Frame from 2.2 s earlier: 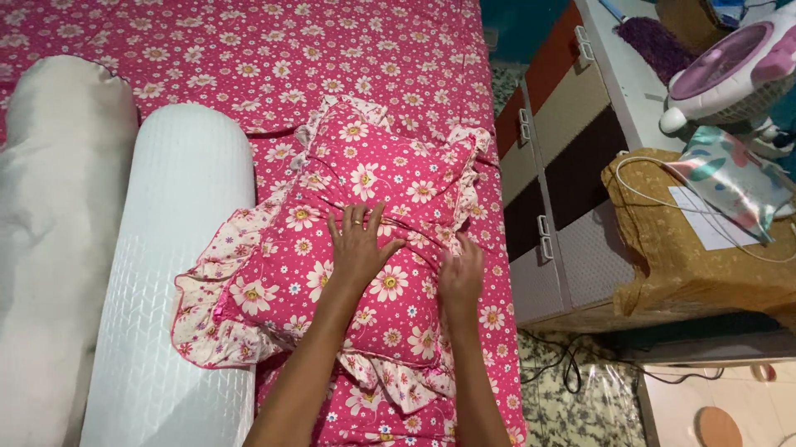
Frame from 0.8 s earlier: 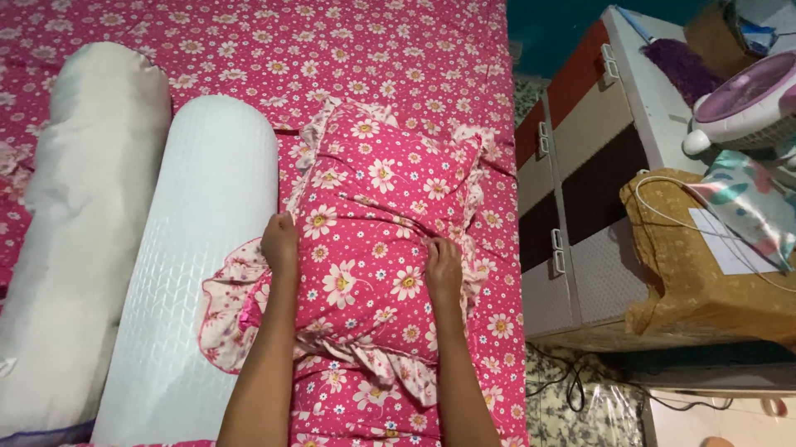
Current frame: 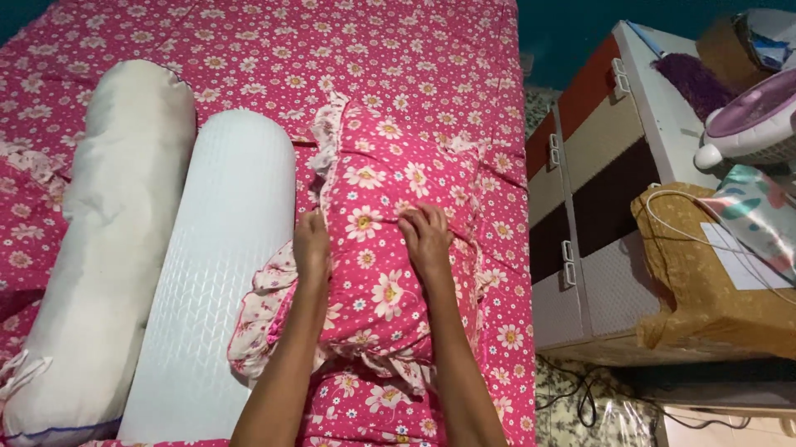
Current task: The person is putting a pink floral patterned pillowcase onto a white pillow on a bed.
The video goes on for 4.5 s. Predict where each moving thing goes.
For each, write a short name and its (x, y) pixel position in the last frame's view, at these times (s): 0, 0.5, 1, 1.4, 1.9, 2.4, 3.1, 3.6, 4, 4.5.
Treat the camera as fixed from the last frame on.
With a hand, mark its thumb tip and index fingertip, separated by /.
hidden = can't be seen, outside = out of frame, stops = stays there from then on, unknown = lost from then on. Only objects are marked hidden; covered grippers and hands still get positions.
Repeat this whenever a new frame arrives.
pillow in pink floral ruffled pillowcase: (386, 233) (390, 238) (374, 240) (369, 234) (369, 233) (365, 237) (372, 233) (372, 235) (373, 232) (380, 236)
left hand: (317, 210)/(323, 222) (315, 216)/(319, 225) (316, 246)/(315, 253) (305, 266)/(301, 271) (321, 337)/(288, 256) (411, 337)/(433, 279) (408, 317)/(433, 286) (412, 324)/(438, 321) (420, 335)/(438, 312) (411, 325)/(447, 306)
right hand: (399, 224)/(401, 215) (395, 246)/(394, 248) (391, 223)/(386, 227) (392, 219)/(392, 215) (442, 321)/(465, 278) (438, 337)/(470, 298) (452, 340)/(469, 309) (443, 329)/(454, 298) (438, 345)/(442, 327) (443, 356)/(444, 351)

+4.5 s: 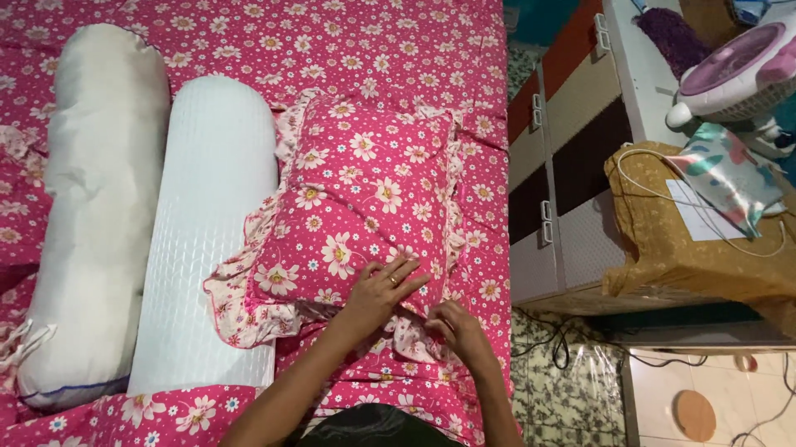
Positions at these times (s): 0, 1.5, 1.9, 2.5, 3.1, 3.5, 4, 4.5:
pillow in pink floral ruffled pillowcase: (363, 211) (358, 215) (358, 214) (366, 212) (360, 209) (358, 209) (361, 207) (374, 195)
left hand: (396, 295)/(429, 276) (269, 318)/(229, 260) (259, 312)/(239, 283) (265, 310)/(259, 290) (278, 309)/(257, 255) (282, 290)/(262, 261) (286, 288)/(258, 259) (345, 255)/(320, 221)
right hand: (427, 322)/(428, 318) (421, 315)/(425, 307) (337, 324)/(340, 278) (299, 281)/(295, 236) (332, 309)/(329, 261) (340, 300)/(333, 262) (353, 292)/(344, 259) (376, 263)/(393, 230)

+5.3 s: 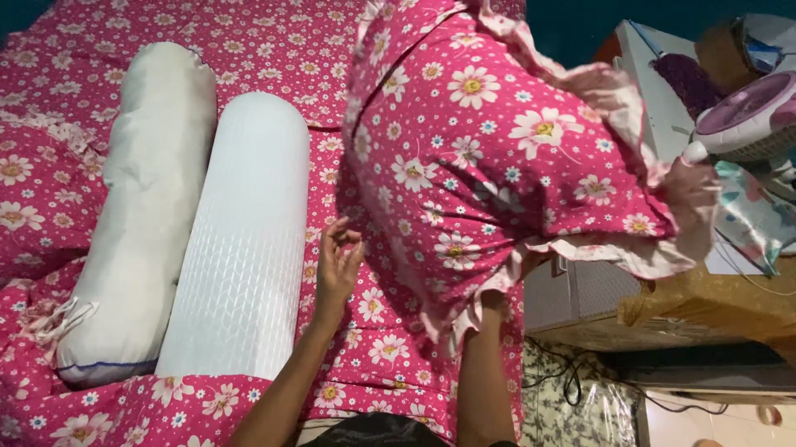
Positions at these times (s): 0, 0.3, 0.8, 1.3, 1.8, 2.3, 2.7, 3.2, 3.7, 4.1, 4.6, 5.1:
pillow in pink floral ruffled pillowcase: (491, 149) (431, 197) (420, 222) (410, 224) (415, 228) (410, 230) (413, 228) (410, 225) (404, 224) (402, 224) stops
left hand: (360, 246)/(344, 219) (412, 264)/(391, 217) (435, 315)/(434, 255) (421, 298)/(426, 251) (423, 250)/(423, 224) (412, 241)/(411, 216) (415, 214)/(408, 191) (413, 204)/(406, 185) (403, 187)/(392, 167) (403, 191)/(391, 171) (404, 194)/(392, 177) (386, 195)/(384, 180)
right hand: (496, 252)/(492, 246) (483, 258)/(478, 254) (471, 270)/(460, 266) (458, 288)/(444, 280) (542, 295)/(557, 284) (440, 219)/(450, 202) (437, 211)/(439, 210) (436, 167)/(441, 170) (419, 159)/(433, 133) (412, 146)/(414, 132) (421, 153)/(421, 146) (425, 166)/(426, 161)

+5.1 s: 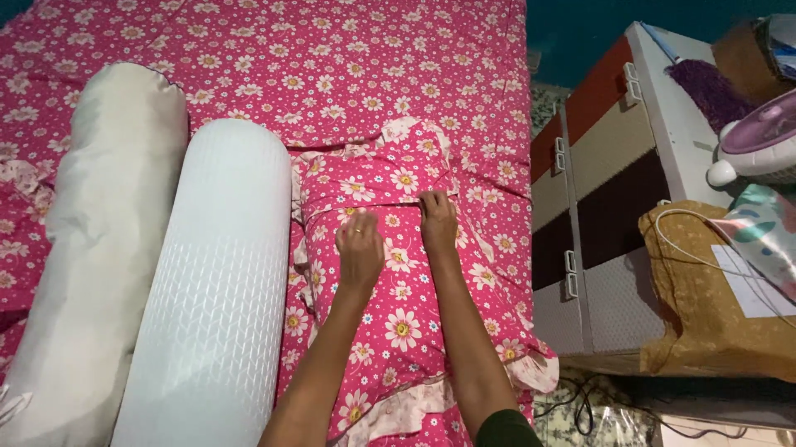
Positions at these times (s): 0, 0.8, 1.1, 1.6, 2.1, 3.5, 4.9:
pillow in pink floral ruffled pillowcase: (393, 271) (395, 271) (399, 268) (393, 266) (394, 266) (388, 272) (427, 266)
left hand: (378, 233)/(375, 215) (340, 216)/(342, 200) (346, 214)/(346, 205) (352, 215)/(349, 206) (344, 219)/(338, 206) (318, 242)/(310, 232) (346, 289)/(327, 264)
right hand: (420, 201)/(421, 195) (421, 199)/(423, 195) (430, 193)/(433, 181) (459, 193)/(457, 186) (460, 189)/(460, 185) (454, 210)/(459, 208) (506, 250)/(516, 232)

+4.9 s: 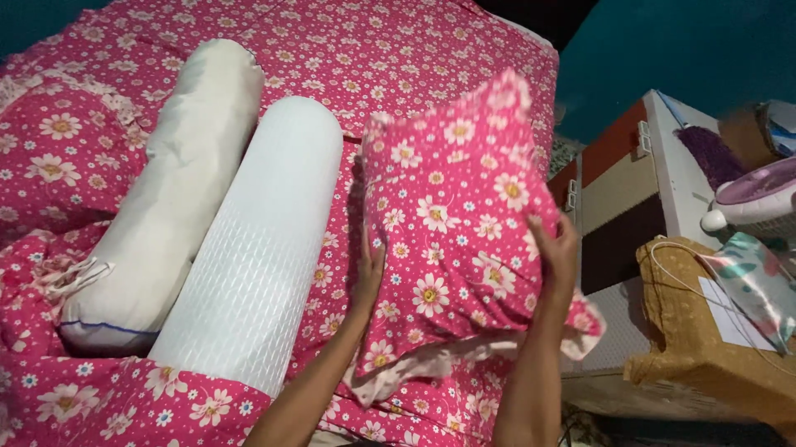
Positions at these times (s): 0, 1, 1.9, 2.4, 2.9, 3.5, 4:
pillow in pink floral ruffled pillowcase: (458, 233) (472, 210) (456, 208) (415, 205) (388, 209) (377, 214) (389, 210)
left hand: (382, 247)/(366, 226) (445, 184)/(424, 150) (440, 170)/(436, 160) (379, 152)/(375, 147) (359, 146)/(328, 141) (334, 184)/(313, 156) (361, 213)/(336, 187)
right hand: (531, 217)/(538, 211) (476, 206)/(496, 183) (483, 233)/(497, 204) (457, 273)/(485, 234) (437, 307)/(459, 262) (431, 298)/(456, 260) (473, 282)/(497, 257)

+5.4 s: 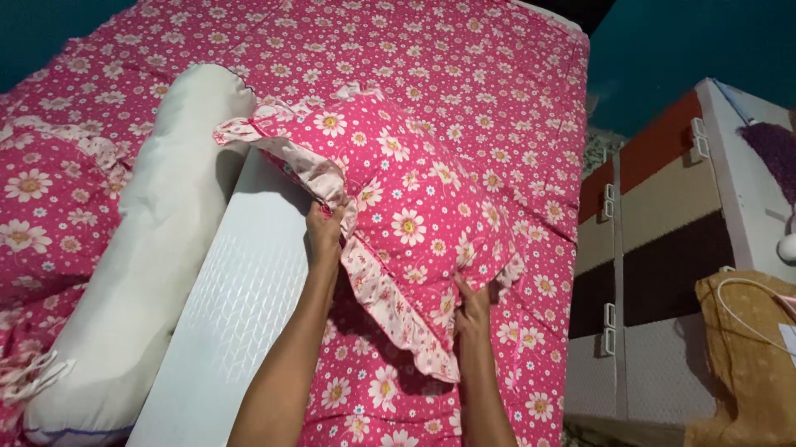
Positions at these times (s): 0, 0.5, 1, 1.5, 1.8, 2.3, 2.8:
pillow in pink floral ruffled pillowcase: (396, 211) (381, 148) (379, 115) (372, 105) (371, 112) (363, 114) (355, 104)
left hand: (346, 206)/(334, 193) (335, 153)/(327, 146) (340, 126)/(332, 123) (339, 119)/(322, 115) (342, 130)/(313, 116) (345, 170)/(353, 142) (350, 150)/(357, 131)
right hand: (454, 275)/(470, 258) (447, 204)/(465, 191) (449, 161)/(470, 151) (450, 140)/(472, 139) (446, 144)/(465, 143) (401, 189)/(411, 161) (407, 185)/(395, 154)

